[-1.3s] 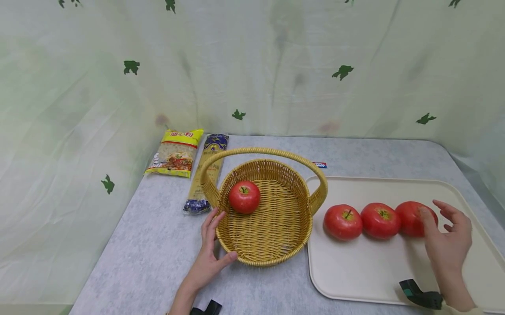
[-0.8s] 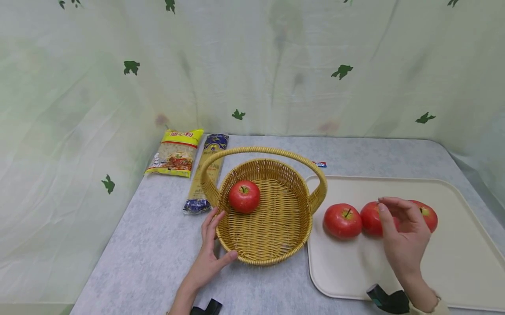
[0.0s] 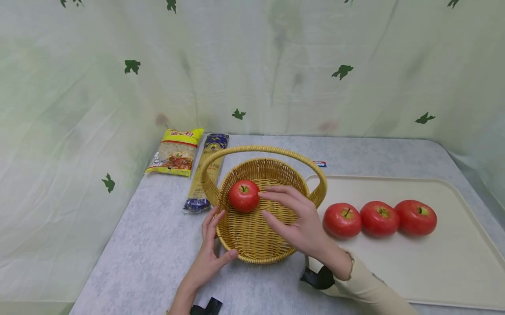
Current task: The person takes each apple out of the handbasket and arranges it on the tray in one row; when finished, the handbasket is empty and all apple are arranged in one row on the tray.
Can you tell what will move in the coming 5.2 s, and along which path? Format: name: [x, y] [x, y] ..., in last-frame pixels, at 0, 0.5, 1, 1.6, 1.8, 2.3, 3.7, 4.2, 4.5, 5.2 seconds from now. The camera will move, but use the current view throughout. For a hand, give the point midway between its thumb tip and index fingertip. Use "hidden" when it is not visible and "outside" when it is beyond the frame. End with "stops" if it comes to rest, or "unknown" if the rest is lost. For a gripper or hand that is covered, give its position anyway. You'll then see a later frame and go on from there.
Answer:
red apple: [245, 196] [245, 196] [243, 197] [246, 202] [246, 203] [249, 205] [264, 198] [285, 209] [307, 208] [374, 194]
right hand: [255, 205] [234, 193] [231, 194] [235, 202] [236, 203] [236, 205] [252, 197] [272, 210] [299, 206] [372, 192]

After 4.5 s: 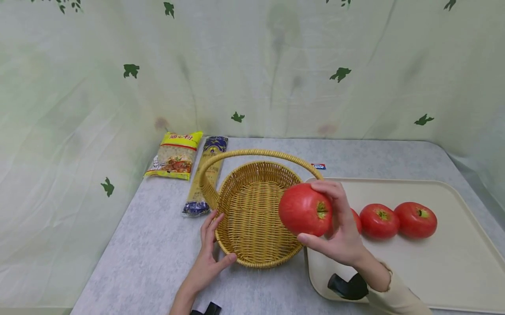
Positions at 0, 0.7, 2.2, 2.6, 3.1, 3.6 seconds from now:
red apple: [305, 211] [373, 196] [459, 200] [459, 207] [453, 213] [450, 214]
right hand: [297, 210] [371, 195] [454, 192] [458, 199] [451, 204] [447, 204]

